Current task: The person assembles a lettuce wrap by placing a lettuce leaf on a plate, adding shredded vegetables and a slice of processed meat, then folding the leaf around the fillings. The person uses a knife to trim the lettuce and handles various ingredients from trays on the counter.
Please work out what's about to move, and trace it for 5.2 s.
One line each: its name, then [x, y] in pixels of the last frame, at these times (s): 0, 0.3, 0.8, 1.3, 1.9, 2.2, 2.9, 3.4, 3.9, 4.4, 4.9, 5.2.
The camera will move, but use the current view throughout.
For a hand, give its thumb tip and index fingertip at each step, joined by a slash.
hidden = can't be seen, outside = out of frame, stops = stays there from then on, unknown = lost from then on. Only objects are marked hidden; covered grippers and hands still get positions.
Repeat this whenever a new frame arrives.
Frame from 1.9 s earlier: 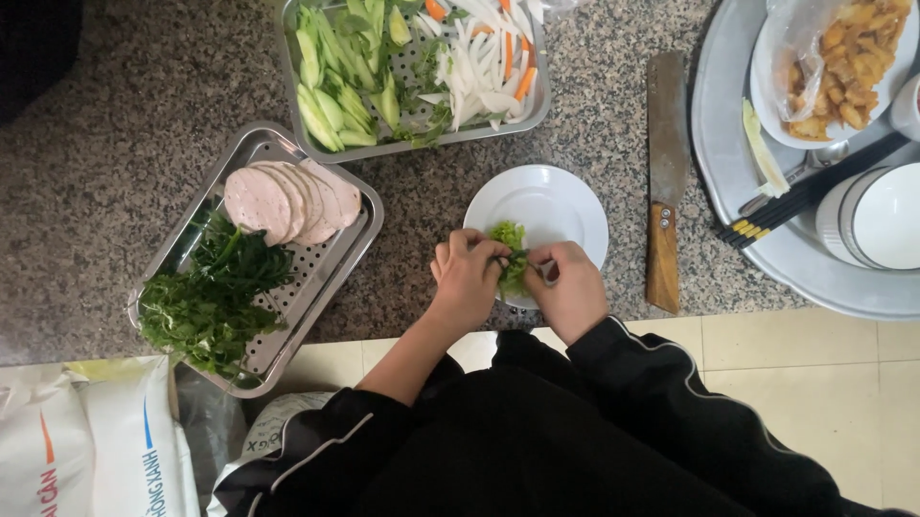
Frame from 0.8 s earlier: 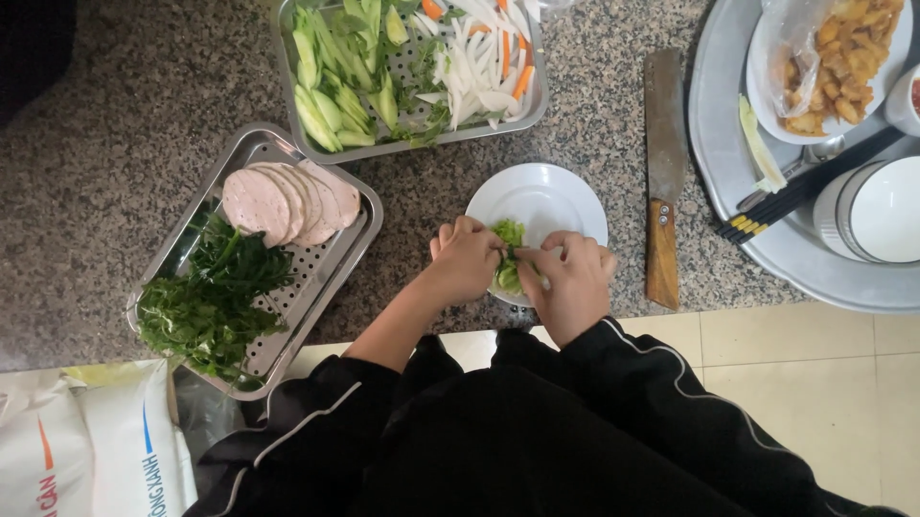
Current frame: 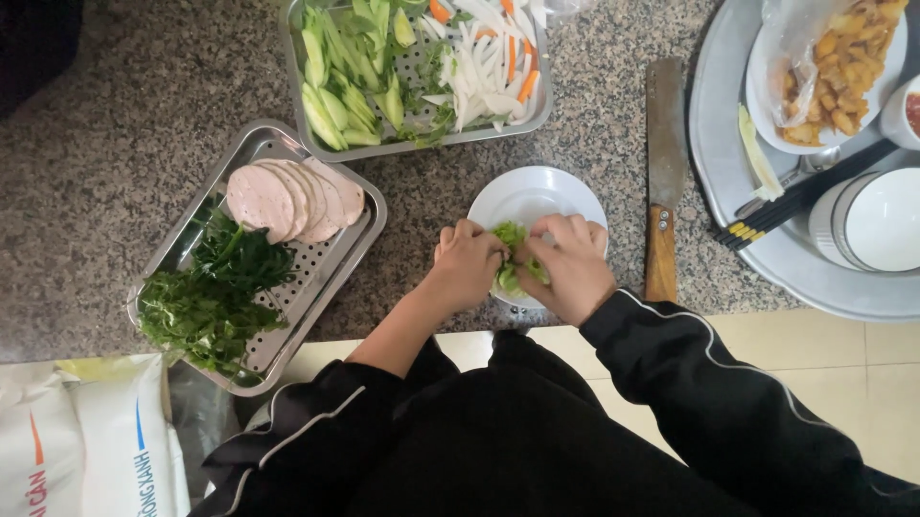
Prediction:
lettuce and meat wrap: [512, 257] [514, 259] [518, 261] [516, 259] [516, 258] [518, 255] [521, 238] [526, 240] [528, 238] [527, 235] stops
dark green scallion strand: [510, 256] [513, 256] [517, 255] [532, 262] [526, 257] [525, 253] [527, 250] [532, 250] [532, 246] [527, 247] [534, 246] [535, 243]
left hand: [497, 254]/[497, 257] [500, 257]/[500, 251] [503, 256]/[501, 251] [503, 259]/[503, 256] [499, 261]/[506, 256] [501, 270]/[508, 251] [508, 261]/[506, 246] [513, 267]/[507, 260] [523, 261]/[515, 257] stops
right hand: [522, 276]/[534, 264] [522, 272]/[529, 263] [529, 262]/[526, 252] [573, 261]/[564, 234] [527, 287]/[535, 250] [524, 288]/[542, 258] [523, 266]/[539, 263] [544, 260]/[551, 263] [536, 256]/[550, 254] [536, 285]/[540, 286] [535, 276]/[541, 271] [560, 258]/[558, 247]

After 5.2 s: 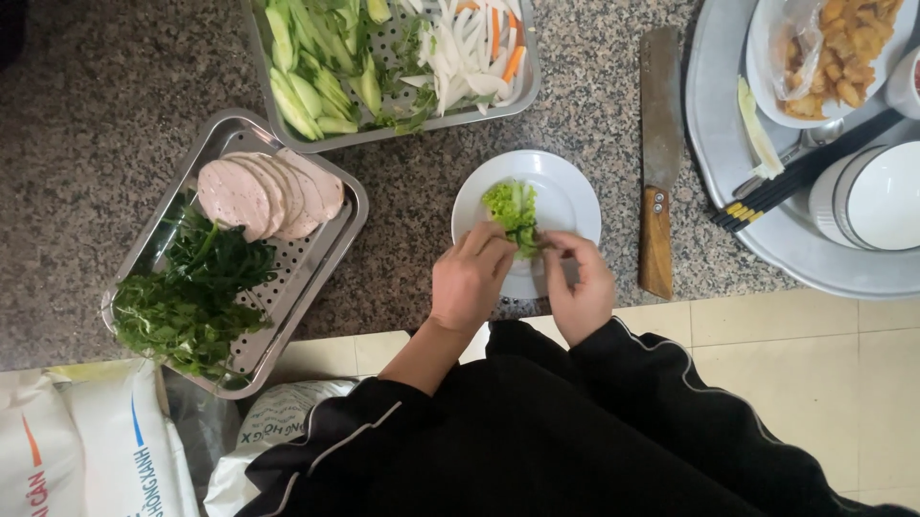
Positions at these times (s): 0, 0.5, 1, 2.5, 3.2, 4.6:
dark green scallion strand: [523, 234] [527, 225] [526, 224] [524, 226] [523, 220] [517, 216]
left hand: [512, 245]/[509, 249] [504, 240]/[497, 237] [492, 235]/[486, 234] [497, 233]/[493, 235] [489, 222]/[490, 227] [478, 215]/[475, 222]
right hand: [550, 248]/[547, 237] [578, 223]/[573, 228] [586, 216]/[583, 225] [540, 223]/[543, 227] [551, 221]/[553, 228] [548, 217]/[549, 227]

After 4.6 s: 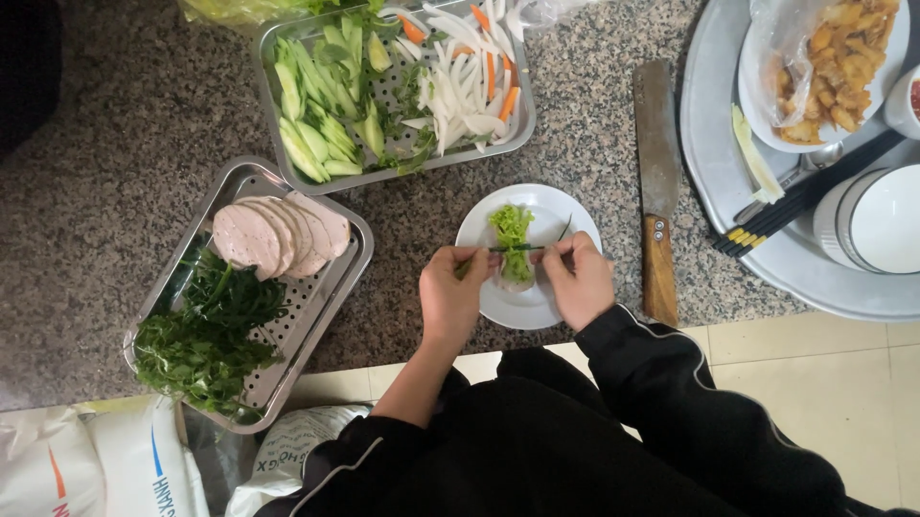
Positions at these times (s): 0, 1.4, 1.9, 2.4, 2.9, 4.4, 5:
left hand: [479, 251]/[477, 256] [511, 246]/[509, 240] [507, 250]/[519, 243] [497, 262]/[498, 254] [474, 283]/[498, 277] [514, 269]/[510, 286] [503, 272]/[514, 261]
right hand: [549, 248]/[551, 257] [540, 253]/[531, 249] [526, 258]/[521, 251] [540, 259]/[535, 252] [563, 269]/[559, 274] [513, 307]/[514, 298] [525, 278]/[524, 261]

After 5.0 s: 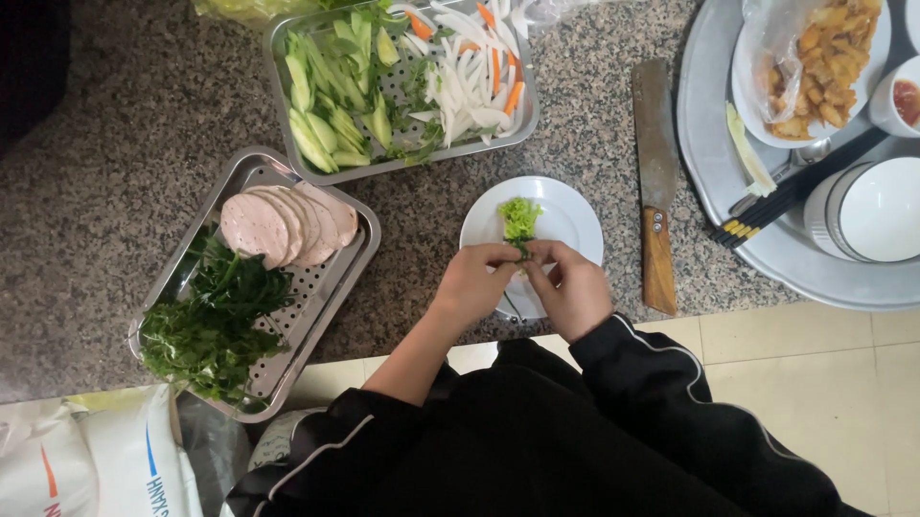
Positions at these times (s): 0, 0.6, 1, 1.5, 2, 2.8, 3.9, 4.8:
left hand: [510, 261]/[520, 251] [517, 249]/[503, 250] [519, 241]/[514, 245] [516, 246]/[516, 244] [508, 245]/[509, 240] [509, 250]/[512, 248] [518, 261]/[511, 260] [495, 261]/[492, 261]
right hand: [531, 267]/[530, 251] [542, 260]/[530, 248] [527, 265]/[525, 250] [533, 251]/[534, 246] [528, 252]/[535, 247] [529, 255]/[534, 251] [537, 238]/[537, 239] [553, 235]/[558, 237]

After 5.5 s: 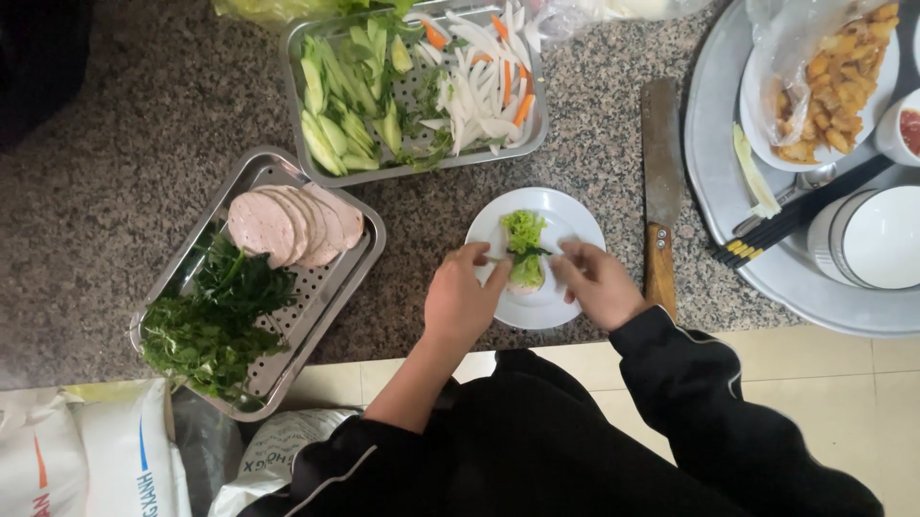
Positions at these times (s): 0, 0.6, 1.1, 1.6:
lettuce and meat wrap: [525, 250] [528, 227] stops
dark green scallion strand: [526, 254] [528, 240] [527, 228] [528, 228]
left hand: [503, 266]/[488, 252] [520, 248]/[506, 233] [509, 254]/[498, 243] [789, 434]/[899, 467]
right hand: [557, 258]/[559, 250] [546, 259]/[546, 247] [554, 256]/[556, 242] [655, 181]/[658, 163]

